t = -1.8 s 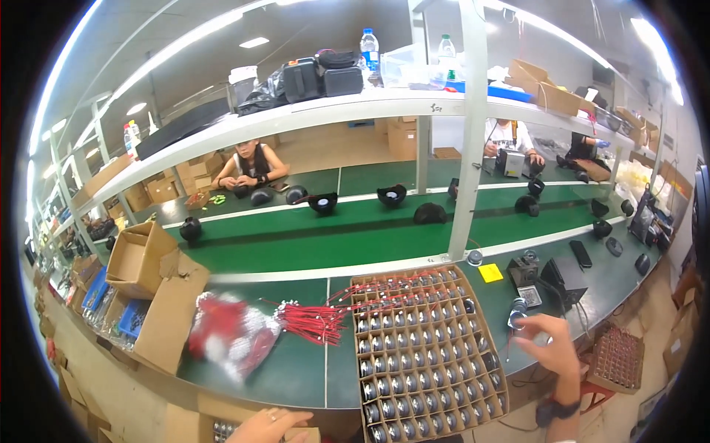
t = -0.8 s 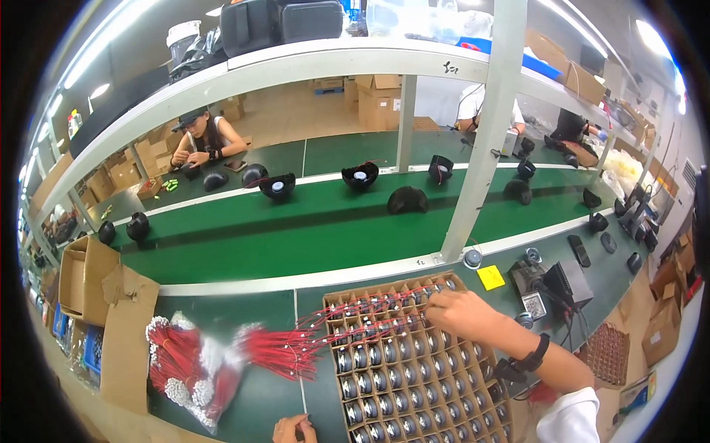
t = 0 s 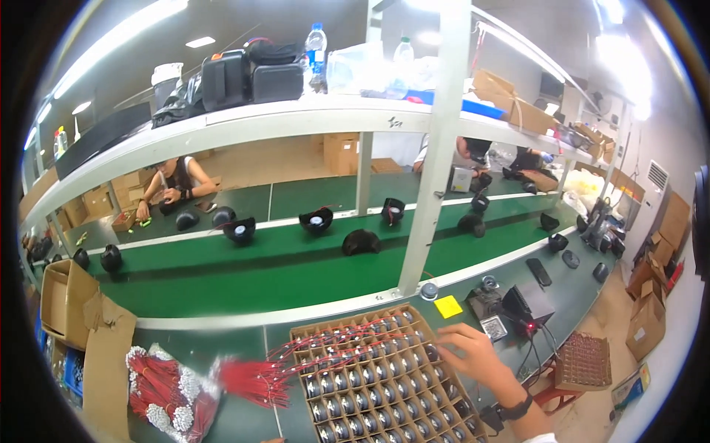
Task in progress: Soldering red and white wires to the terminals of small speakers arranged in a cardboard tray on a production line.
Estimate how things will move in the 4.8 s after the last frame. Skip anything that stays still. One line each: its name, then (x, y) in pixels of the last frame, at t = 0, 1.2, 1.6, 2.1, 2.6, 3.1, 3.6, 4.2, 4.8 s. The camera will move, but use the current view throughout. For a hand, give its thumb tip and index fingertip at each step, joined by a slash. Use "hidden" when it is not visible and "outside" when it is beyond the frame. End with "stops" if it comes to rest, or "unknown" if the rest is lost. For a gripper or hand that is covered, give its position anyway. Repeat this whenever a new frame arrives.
right hand: (443, 351)/(441, 343) (497, 399)/(490, 403) (470, 371)/(475, 368) (431, 345)/(440, 327) (438, 340)/(446, 330) (426, 344)/(429, 329) (431, 345)/(436, 338) (432, 347)/(431, 341) (421, 349)/(432, 327)

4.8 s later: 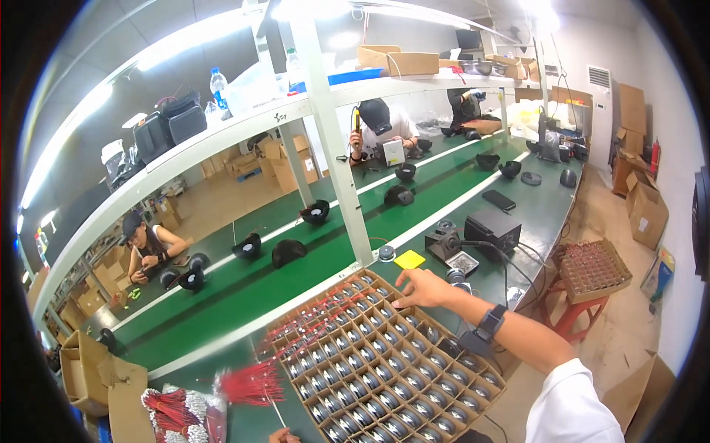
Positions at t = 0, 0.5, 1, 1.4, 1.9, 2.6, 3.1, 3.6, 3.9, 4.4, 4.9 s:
black-handled soldering iron: (473, 243) (473, 243) (473, 243) (473, 243) (473, 243) (473, 243) (473, 243) (473, 243) (473, 243) (491, 233) (421, 240)
left hand: (290, 437)/(285, 430) (308, 423)/(298, 408) (311, 421)/(299, 402) (311, 419)/(300, 399) (294, 403)/(285, 383) (296, 407)/(285, 384) (267, 414)/(257, 392) (220, 375)/(222, 361) (210, 359)/(217, 353) (217, 363)/(219, 358) (218, 374)/(216, 365)
right hand: (393, 308)/(399, 284) (397, 309)/(402, 288) (417, 304)/(404, 293) (416, 303)/(402, 292) unknown

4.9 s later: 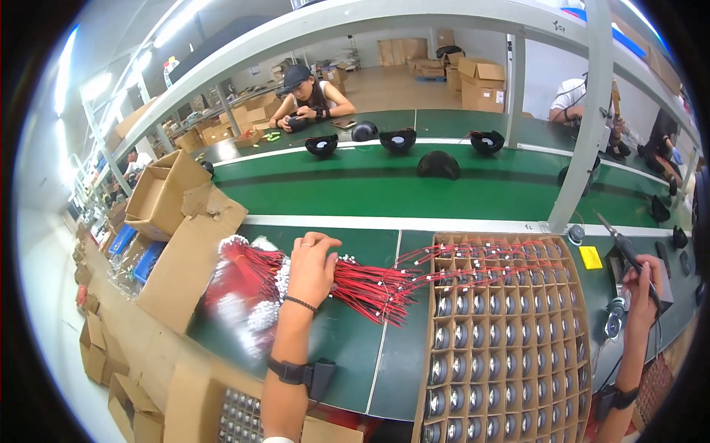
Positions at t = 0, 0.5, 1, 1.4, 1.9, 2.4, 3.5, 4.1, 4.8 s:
black-handled soldering iron: (628, 253) (612, 238) (619, 248) (618, 245) (645, 246) (665, 326) (557, 272) (538, 270) (558, 272)
red and black wire lead with white connector: hidden hidden hidden (386, 270) (414, 282) (417, 269) (428, 305) (426, 322) (424, 317)
left hand: (336, 257)/(340, 247) (337, 257)/(338, 253) (320, 221)/(321, 216) (378, 258)/(375, 260) (407, 291)/(413, 282) (409, 277)/(414, 268) (420, 312)/(425, 305) (420, 330)/(420, 314) (424, 322)/(423, 309)
right hand: (647, 266)/(640, 260) (629, 247)/(621, 243) (635, 258)/(626, 252) (637, 258)/(628, 253) (662, 260)/(654, 253) (673, 333)/(676, 323) (570, 294)/(562, 295) (588, 291)/(576, 288) (617, 297)/(599, 297)

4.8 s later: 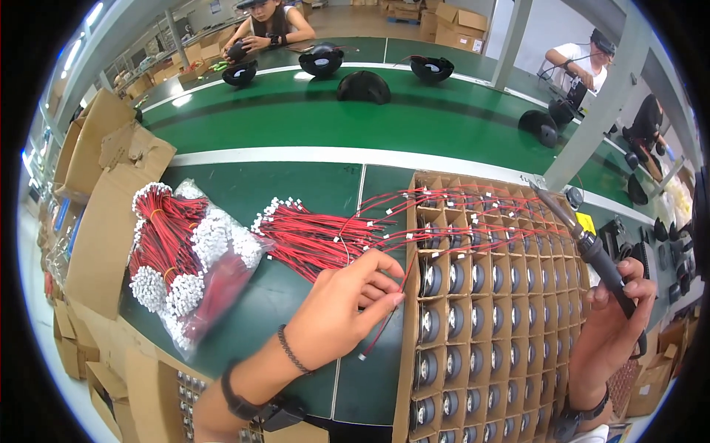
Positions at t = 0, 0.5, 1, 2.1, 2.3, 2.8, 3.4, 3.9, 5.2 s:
black-handled soldering iron: (596, 255) (590, 264) (565, 301) (527, 318) (525, 315) (520, 343) (510, 338) (509, 350) (497, 341)
red and black wire lead with white connector: (399, 292) (391, 269) (406, 297) (399, 302) (400, 297) (411, 303) (421, 296) (421, 303) (424, 298)
left hand: (400, 300)/(398, 281) (388, 278)/(389, 267) (405, 308)/(406, 296) (402, 302)/(398, 295) (401, 300)/(400, 292) (410, 305)/(407, 294) (428, 294)/(416, 294) (424, 303)/(408, 305) (433, 294)/(418, 302)
right hand: (649, 298)/(628, 292) (647, 299)/(622, 298) (635, 324)/(610, 320) (529, 341)/(554, 325) (536, 342)/(559, 330) (516, 368)/(552, 357) (541, 346)/(538, 349) (532, 367)/(531, 372) (508, 362)/(533, 359)

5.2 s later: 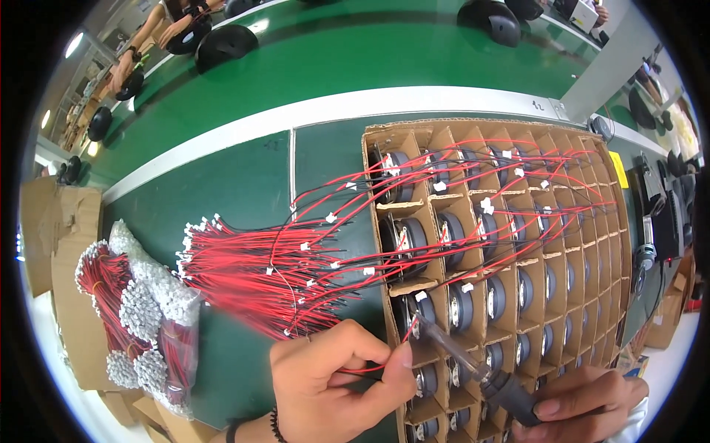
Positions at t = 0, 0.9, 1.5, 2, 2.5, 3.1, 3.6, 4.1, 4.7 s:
red and black wire lead with white connector: (395, 353) (394, 352) (393, 350) (392, 349) (392, 348) (391, 348) (384, 337) stops
right hand: (517, 422)/(547, 431) (517, 424)/(538, 434) (517, 419)/(547, 433) (520, 417)/(547, 429) (520, 420)/(540, 430) (517, 425)/(536, 437) stops

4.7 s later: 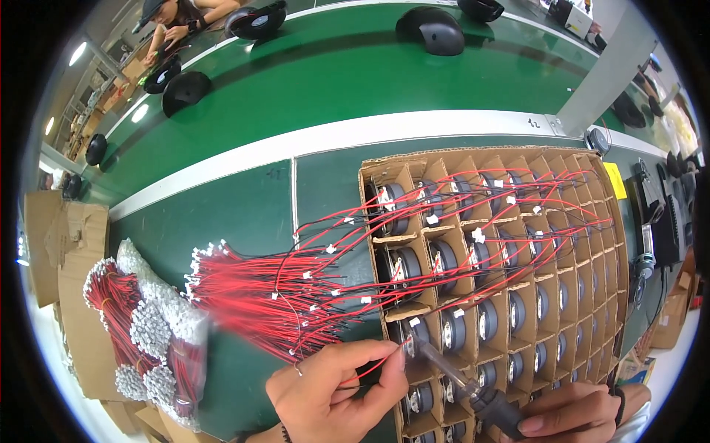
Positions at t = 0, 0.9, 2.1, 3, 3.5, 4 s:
right hand: (506, 440)/outside outside (506, 441)/outside (531, 436)/(514, 432) (525, 434)/outside (526, 437)/outside

